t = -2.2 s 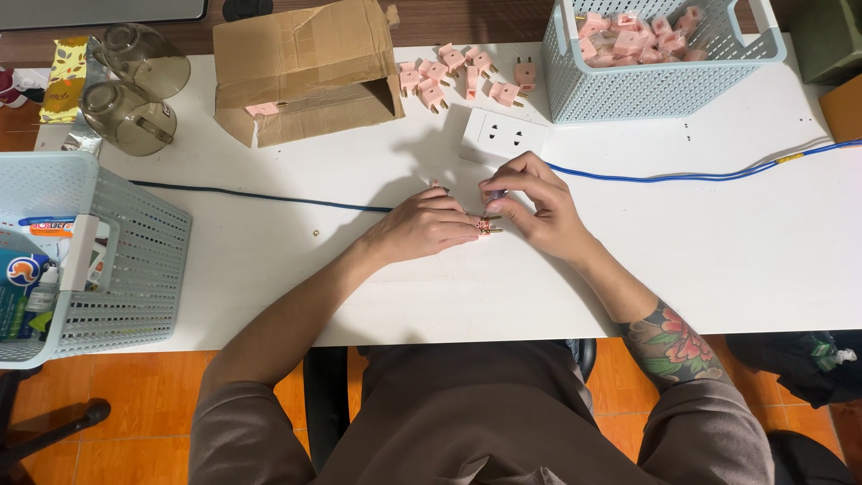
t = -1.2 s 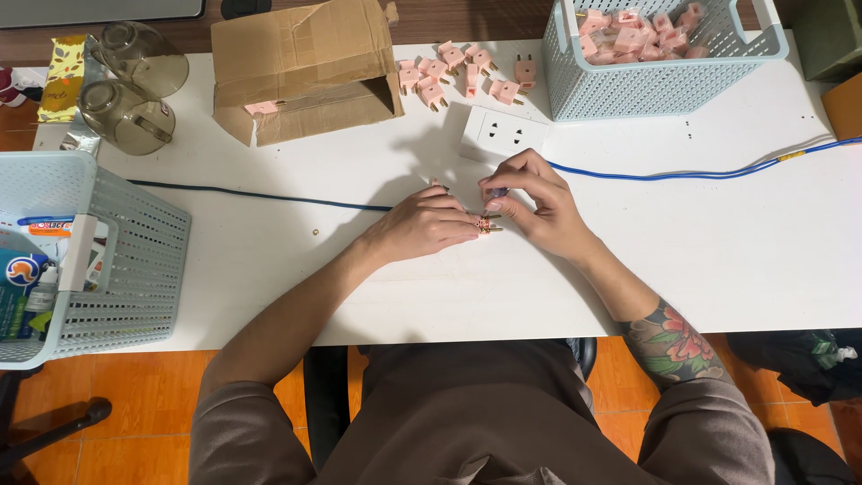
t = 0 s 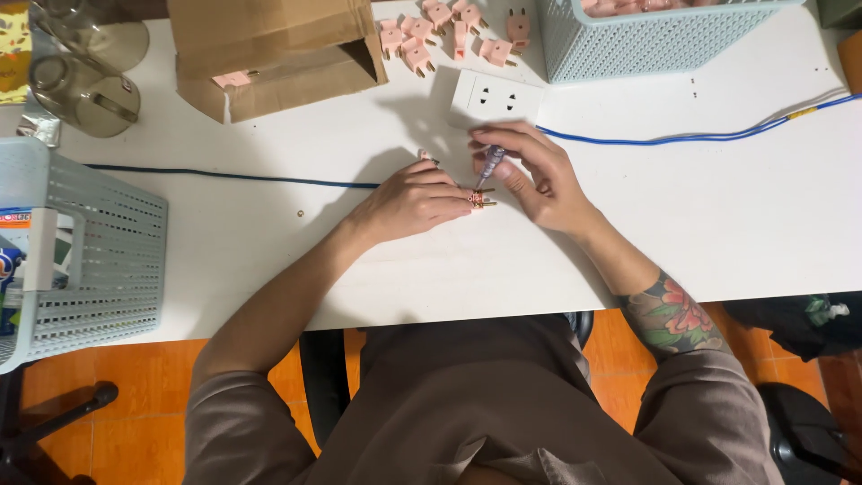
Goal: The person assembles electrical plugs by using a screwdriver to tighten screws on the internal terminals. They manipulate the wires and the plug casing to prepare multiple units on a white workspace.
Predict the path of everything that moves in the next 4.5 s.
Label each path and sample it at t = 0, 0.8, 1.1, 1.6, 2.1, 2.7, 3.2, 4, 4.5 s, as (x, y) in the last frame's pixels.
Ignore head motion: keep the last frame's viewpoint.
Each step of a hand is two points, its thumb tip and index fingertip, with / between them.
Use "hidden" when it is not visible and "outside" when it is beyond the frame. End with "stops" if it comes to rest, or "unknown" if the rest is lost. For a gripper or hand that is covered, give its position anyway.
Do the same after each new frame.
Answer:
purple clear-handled screwdriver: (490, 163) (493, 172) (493, 176) (492, 186) (489, 186) (488, 186) (487, 181) (512, 167) (526, 193)
right hand: (492, 172)/(479, 140) (483, 183)/(483, 152) (487, 185)/(482, 159) (485, 198)/(479, 173) (483, 194)/(475, 174) (487, 189)/(474, 172) (491, 182)/(472, 169) (515, 172)/(502, 130) (481, 207)/(492, 197)

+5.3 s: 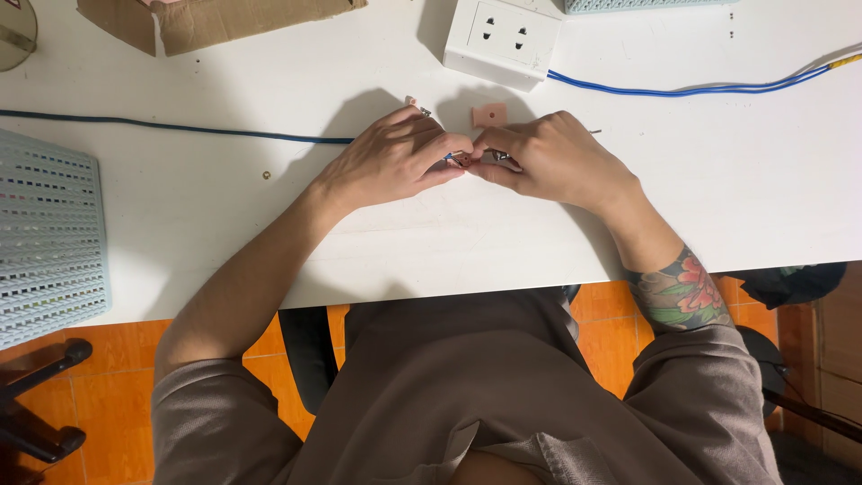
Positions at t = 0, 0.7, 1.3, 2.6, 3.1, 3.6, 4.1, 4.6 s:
purple clear-handled screwdriver: (525, 148) (523, 152) (522, 149) (530, 143) (532, 143) (521, 112) (543, 82) (515, 103)
left hand: (464, 171)/(468, 147) (464, 169)/(470, 147) (463, 169)/(463, 149) (452, 156)/(452, 144) (352, 95)/(392, 102) (443, 134)/(442, 109) (480, 158)/(472, 145) (478, 166)/(474, 154)
right hand: (482, 168)/(487, 158) (481, 171)/(486, 158) (476, 168)/(487, 158) (479, 171)/(488, 147) (481, 171)/(489, 135) (515, 117)/(491, 76) (521, 92)/(521, 62) (509, 112)/(505, 73)

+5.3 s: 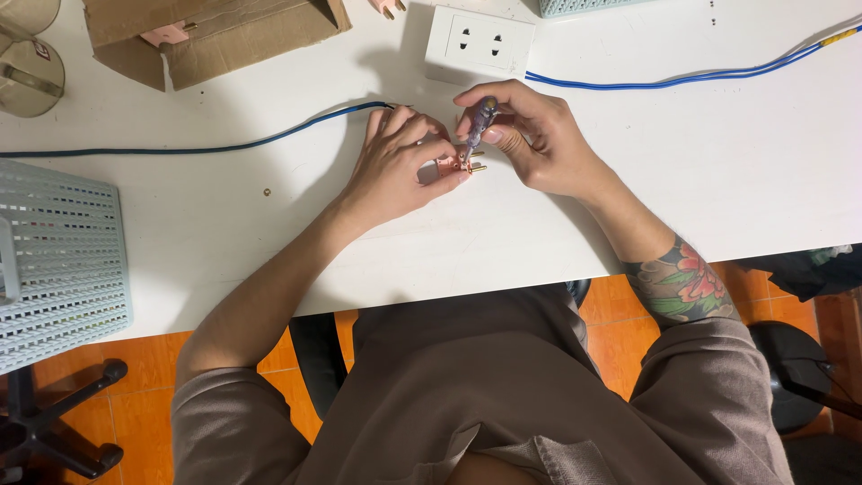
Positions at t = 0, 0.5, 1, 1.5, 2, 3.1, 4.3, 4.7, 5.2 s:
purple clear-handled screwdriver: (478, 125) (481, 128) (479, 137) (477, 135) (478, 134) (479, 137) (479, 142) (474, 141) (518, 89)
left hand: (469, 172)/(444, 170) (468, 172)/(451, 166) (467, 172)/(438, 172) (465, 180)/(446, 166) (464, 180)/(446, 166) (464, 179)/(447, 166) (466, 173)/(446, 170) (466, 174)/(449, 166) (466, 178)/(456, 156)
right hand: (482, 127)/(462, 102) (484, 129)/(464, 107) (464, 156)/(466, 128) (478, 134)/(460, 114) (478, 133)/(463, 112) (478, 136)/(465, 121) (464, 157)/(459, 130) (477, 138)/(457, 123) (498, 99)/(484, 83)

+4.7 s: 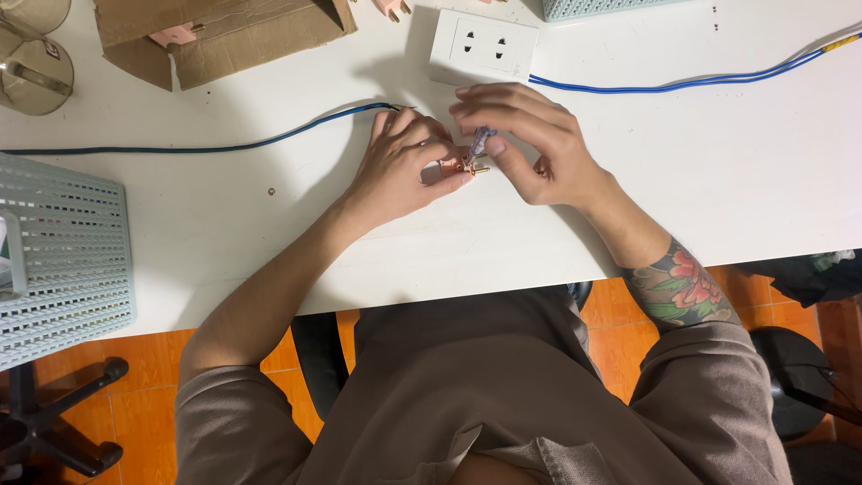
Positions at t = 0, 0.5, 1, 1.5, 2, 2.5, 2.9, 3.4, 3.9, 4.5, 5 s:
purple clear-handled screwdriver: (480, 143) (524, 92) (513, 123) (503, 153) (506, 154) (505, 152) (505, 153) (510, 147) (507, 113) (465, 128) (476, 128)
pink plug body with brass pins: (458, 164) (461, 166) (461, 168) (461, 168) (462, 169) (464, 169) (461, 168) (468, 159) (451, 122) (413, 76) (426, 90)
pink plug cover: hidden (478, 126) (475, 122) (461, 162) (462, 166) (463, 166) (461, 166) (468, 158) (449, 119) (411, 73) (423, 89)
left hand: (470, 176)/(454, 168) (470, 180)/(460, 158) (433, 140)/(431, 115) (398, 112)/(413, 104) (407, 116)/(408, 122) (411, 109)/(407, 126) (432, 131)/(427, 132) (462, 162)/(453, 160) (433, 127)/(438, 122) (400, 93)/(399, 66) (425, 111)/(430, 97)
right hand: (483, 140)/(463, 125) (504, 101)/(490, 86) (477, 145)/(476, 122) (468, 177)/(458, 164) (472, 180)/(461, 156) (476, 181)/(472, 157) (473, 180)/(472, 158) (472, 178)/(477, 150) (460, 149)/(470, 91) (419, 131)/(431, 122) (438, 126)/(442, 121)

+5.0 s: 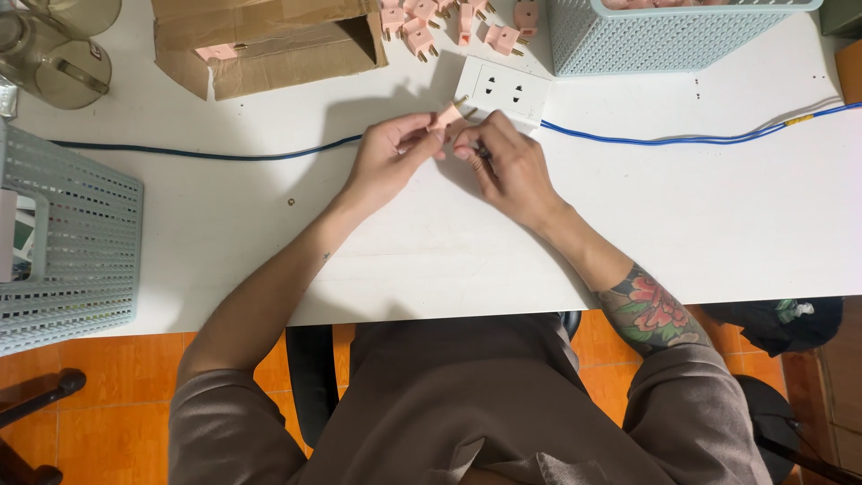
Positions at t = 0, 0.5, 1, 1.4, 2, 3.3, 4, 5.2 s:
purple clear-handled screwdriver: (490, 154) (497, 146) (501, 144) (508, 135) (527, 121) (483, 123) (478, 134) (483, 144)
pink plug body with brass pins: (448, 116) (460, 128) (456, 124) (457, 124) (419, 90) (429, 93) (450, 115) (444, 115)
pink plug cover: (446, 115) (457, 127) (454, 122) (456, 122) (419, 93) (427, 94) (448, 115) (443, 116)
small metal screw: (453, 145) (465, 137) (465, 135) (465, 129) (419, 97) hidden hidden hidden
left hand: (446, 134)/(451, 123) (461, 146)/(465, 133) (464, 148)/(462, 128) (461, 145)/(461, 127) (420, 109)/(418, 93) (427, 119)/(424, 103) (440, 138)/(437, 137) (428, 136)/(430, 135)
right hand: (457, 149)/(460, 145) (468, 139)/(468, 136) (468, 138)/(473, 130) (468, 133)/(479, 125) (516, 132)/(535, 119) (485, 137)/(496, 120) (483, 135)/(469, 135) (468, 150)/(473, 134)

